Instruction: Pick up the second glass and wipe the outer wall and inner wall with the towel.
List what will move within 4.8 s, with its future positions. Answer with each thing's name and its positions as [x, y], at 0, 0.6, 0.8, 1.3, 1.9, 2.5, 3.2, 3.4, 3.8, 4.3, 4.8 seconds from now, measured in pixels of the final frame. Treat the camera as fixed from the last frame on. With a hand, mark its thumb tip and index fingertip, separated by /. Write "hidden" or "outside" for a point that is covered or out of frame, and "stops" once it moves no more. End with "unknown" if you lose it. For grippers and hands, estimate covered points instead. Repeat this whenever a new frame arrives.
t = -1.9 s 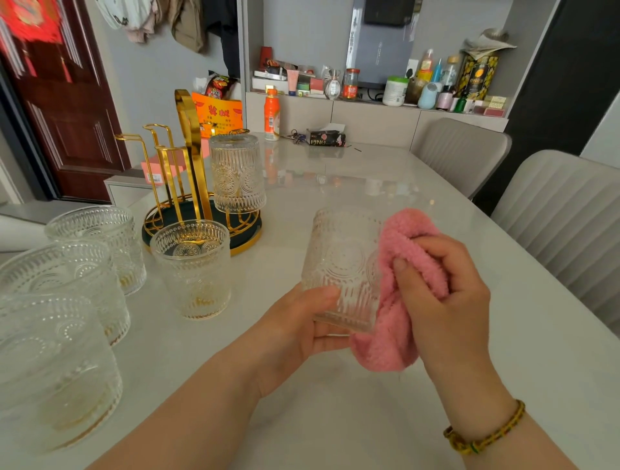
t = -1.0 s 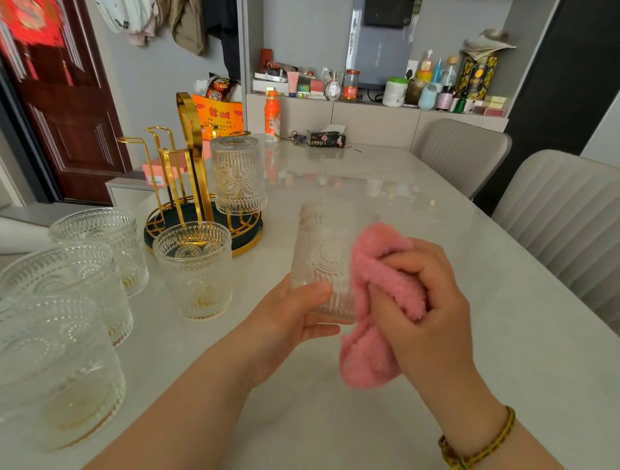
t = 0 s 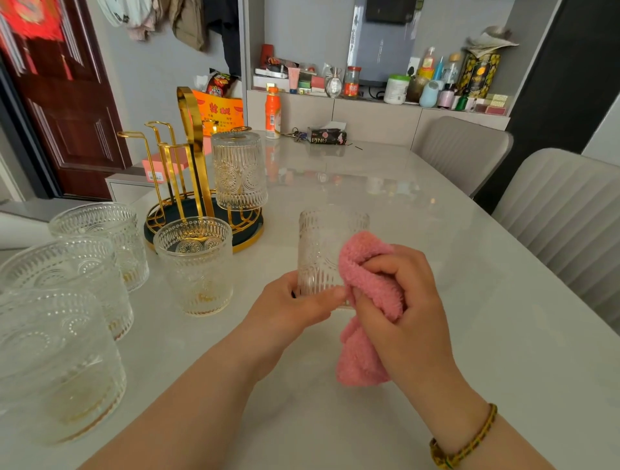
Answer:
clear embossed glass tumbler: [330, 255] [325, 250] [353, 262] [344, 261] [350, 259] [344, 254] [315, 246] [347, 260] [315, 243] [345, 264] [346, 273]
pink towel: [368, 306] [381, 310] [406, 287] [399, 291] [402, 290] [387, 297] [369, 315] [399, 288] [362, 314] [420, 278] [416, 291]
left hand: [347, 294]/[345, 276] [326, 287]/[345, 279] [354, 310]/[368, 289] [344, 309]/[359, 287] [341, 303]/[367, 284] [336, 261]/[338, 268] [321, 262]/[330, 266] [337, 285]/[358, 276] [320, 247]/[337, 263] [351, 305]/[351, 268] [323, 290]/[332, 256]
right hand: [349, 291]/[348, 271] [362, 288]/[365, 273] [398, 249]/[409, 245] [386, 262]/[395, 250] [397, 252]/[406, 249] [379, 261]/[391, 256] [347, 295]/[353, 284] [386, 267]/[399, 257] [344, 300]/[342, 281] [417, 242]/[424, 230] [391, 259]/[397, 243]

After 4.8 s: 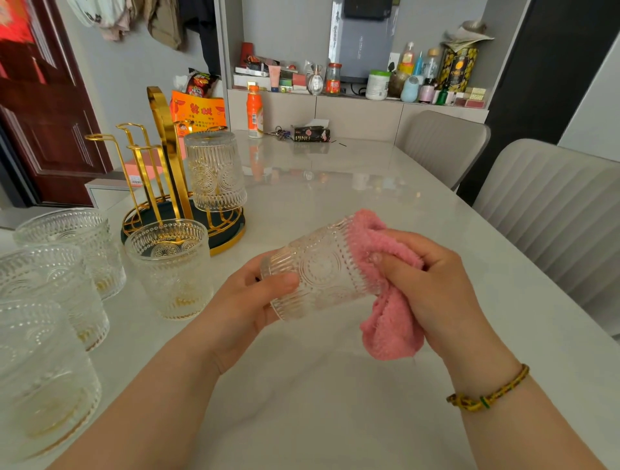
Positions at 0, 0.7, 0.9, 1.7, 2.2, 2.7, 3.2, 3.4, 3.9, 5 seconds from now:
clear embossed glass tumbler: [322, 269] [322, 276] [308, 266] [323, 298] [321, 288] [325, 295] [327, 297] [326, 285] [334, 288] [313, 287]
pink towel: [389, 284] [389, 297] [372, 276] [334, 296] [336, 285] [343, 297] [345, 297] [342, 288] [350, 292] [325, 285]
left hand: [297, 288]/[309, 254] [297, 283]/[317, 261] [292, 274]/[302, 246] [302, 266]/[329, 295] [319, 285]/[316, 262] [314, 293]/[305, 249] [324, 305]/[309, 242] [306, 297]/[309, 244] [317, 301]/[302, 237] [292, 271]/[315, 275]
right hand: [366, 254]/[368, 238] [371, 258]/[382, 222] [362, 283]/[375, 246] [333, 330]/[336, 283] [335, 300]/[324, 270] [355, 254]/[331, 276] [357, 255]/[329, 279] [366, 242]/[336, 272] [379, 244]/[340, 268] [307, 305]/[313, 274]

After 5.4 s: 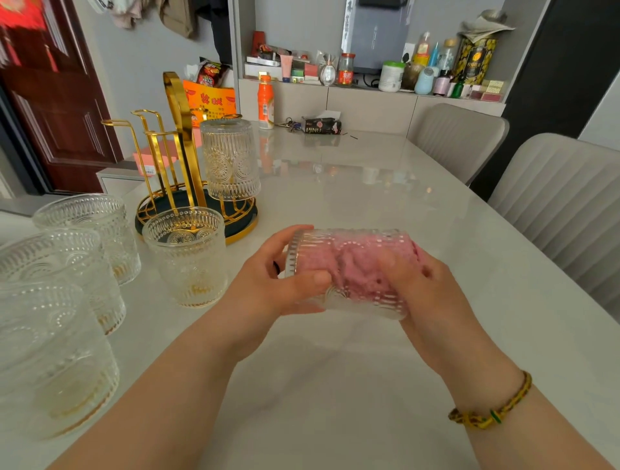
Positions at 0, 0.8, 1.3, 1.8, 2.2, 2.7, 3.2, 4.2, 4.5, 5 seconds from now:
clear embossed glass tumbler: [349, 271] [337, 279] [354, 269] [360, 273] [339, 280] [353, 277] [355, 273] [350, 282] [343, 282] [310, 247]
pink towel: [356, 265] [348, 275] [358, 265] [365, 272] [353, 276] [363, 272] [363, 271] [359, 279] [357, 279] [405, 236]
left hand: [339, 293]/[325, 228] [321, 269]/[333, 265] [339, 300]/[332, 224] [347, 328]/[327, 218] [321, 272]/[333, 265] [344, 301]/[325, 228] [358, 317]/[328, 220] [350, 278]/[343, 260] [310, 252]/[341, 260] [277, 230]/[308, 229]
right hand: [368, 258]/[348, 248] [343, 311]/[344, 263] [393, 239]/[345, 242] [397, 244]/[361, 248] [346, 326]/[346, 261] [388, 272]/[343, 250] [399, 251]/[346, 249] [415, 244]/[352, 266] [404, 243]/[371, 277] [425, 224]/[410, 219]

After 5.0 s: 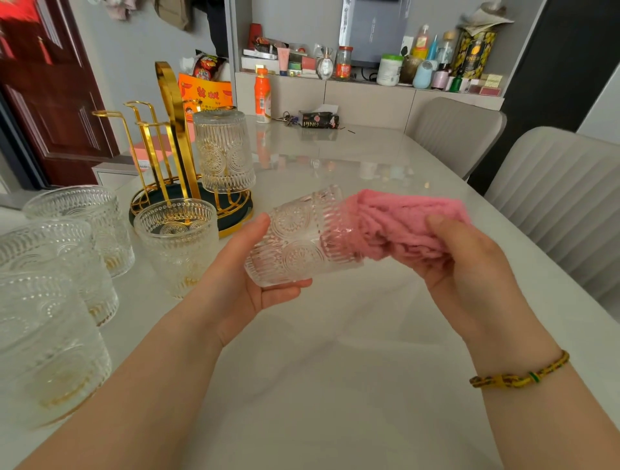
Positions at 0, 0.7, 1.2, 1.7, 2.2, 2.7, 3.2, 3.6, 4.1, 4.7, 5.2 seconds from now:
clear embossed glass tumbler: [302, 238] [306, 245] [315, 258] [315, 278] [322, 263] [321, 260] [319, 275] [319, 261] [324, 258] [314, 259] [321, 265]
pink towel: [397, 227] [390, 234] [380, 253] [376, 269] [362, 288] [359, 285] [374, 275] [360, 287] [364, 283] [359, 286] [373, 269]
left hand: [269, 221]/[301, 221] [274, 227]/[304, 224] [283, 252]/[320, 232] [275, 221]/[332, 261] [305, 214]/[313, 228] [286, 208]/[301, 230] [290, 230]/[321, 265] [278, 220]/[315, 231] [291, 214]/[314, 222] [276, 218]/[308, 223] [292, 223]/[313, 225]
right hand: [418, 215]/[402, 210] [388, 221]/[382, 221] [386, 239]/[380, 212] [346, 255]/[363, 234] [347, 251]/[342, 254] [345, 239]/[331, 248] [347, 247]/[365, 241] [348, 249]/[341, 258] [352, 240]/[344, 254] [346, 243]/[339, 255] [353, 238]/[363, 240]

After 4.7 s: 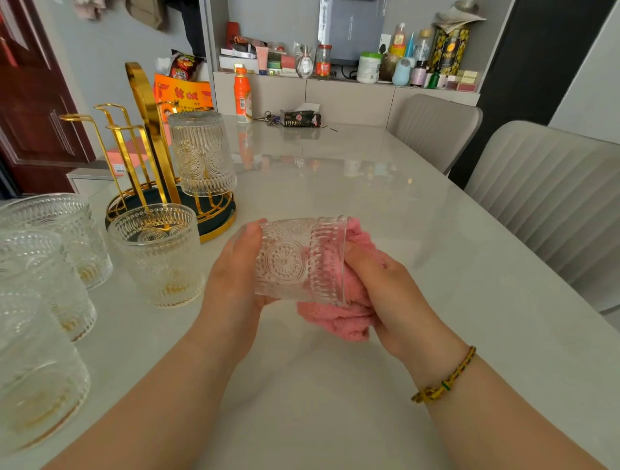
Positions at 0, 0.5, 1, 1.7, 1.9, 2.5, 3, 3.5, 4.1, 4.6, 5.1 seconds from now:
clear embossed glass tumbler: [298, 261] [305, 266] [306, 278] [306, 263] [304, 259] [280, 237] [303, 242] [278, 227] [254, 214] [263, 227] [255, 222]
pink towel: [345, 285] [358, 267] [361, 260] [360, 262] [356, 270] [345, 263] [370, 273] [346, 283] [331, 313] [345, 306] [336, 319]
left hand: [258, 221]/[290, 224] [274, 225]/[296, 226] [279, 236]/[315, 256] [273, 228]/[307, 231] [276, 226]/[279, 217] [237, 213]/[271, 207] [290, 239]/[280, 224] [292, 235]/[299, 225] [298, 246]/[286, 213] [321, 255]/[287, 220] [300, 242]/[277, 209]
right hand: [330, 242]/[323, 255] [336, 237]/[346, 239] [328, 244]/[349, 230] [340, 234]/[356, 230] [344, 230]/[351, 238] [356, 238]/[329, 230] [358, 221]/[330, 235] [351, 269]/[328, 224] [322, 264]/[318, 251] [333, 252]/[320, 248] [326, 261]/[314, 260]

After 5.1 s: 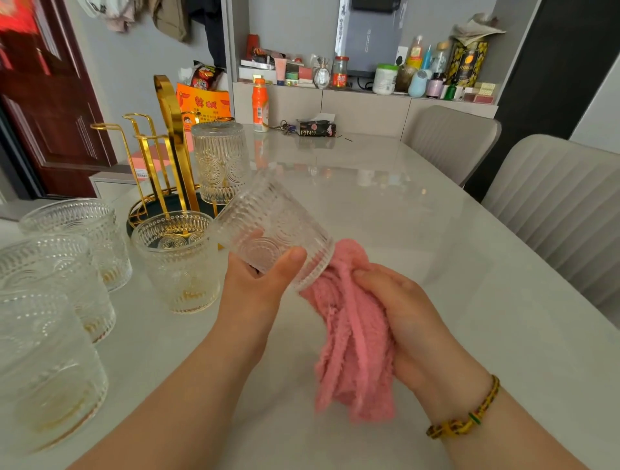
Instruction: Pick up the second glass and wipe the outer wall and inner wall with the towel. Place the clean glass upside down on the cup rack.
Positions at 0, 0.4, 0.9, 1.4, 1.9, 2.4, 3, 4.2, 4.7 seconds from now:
clear embossed glass tumbler: [274, 232] [281, 231] [285, 235] [283, 236] [296, 244] [300, 208] [68, 30] [156, 173] [112, 157]
pink towel: [352, 332] [333, 348] [337, 345] [341, 329] [350, 315] [355, 305] [322, 292] [316, 296] [305, 293]
left hand: [319, 254]/[295, 219] [333, 265]/[296, 223] [338, 260]/[302, 227] [334, 267]/[296, 234] [338, 265]/[309, 227] [328, 257]/[280, 193] [104, 59]/[73, 39] [185, 153]/[170, 115] [38, 182]/[37, 150]
right hand: [342, 273]/[331, 272] [320, 279]/[303, 284] [321, 278]/[307, 284] [335, 267]/[319, 271] [350, 257]/[348, 253] [357, 255]/[360, 244] [331, 248]/[328, 245] [319, 243]/[316, 244] [304, 241]/[309, 238]

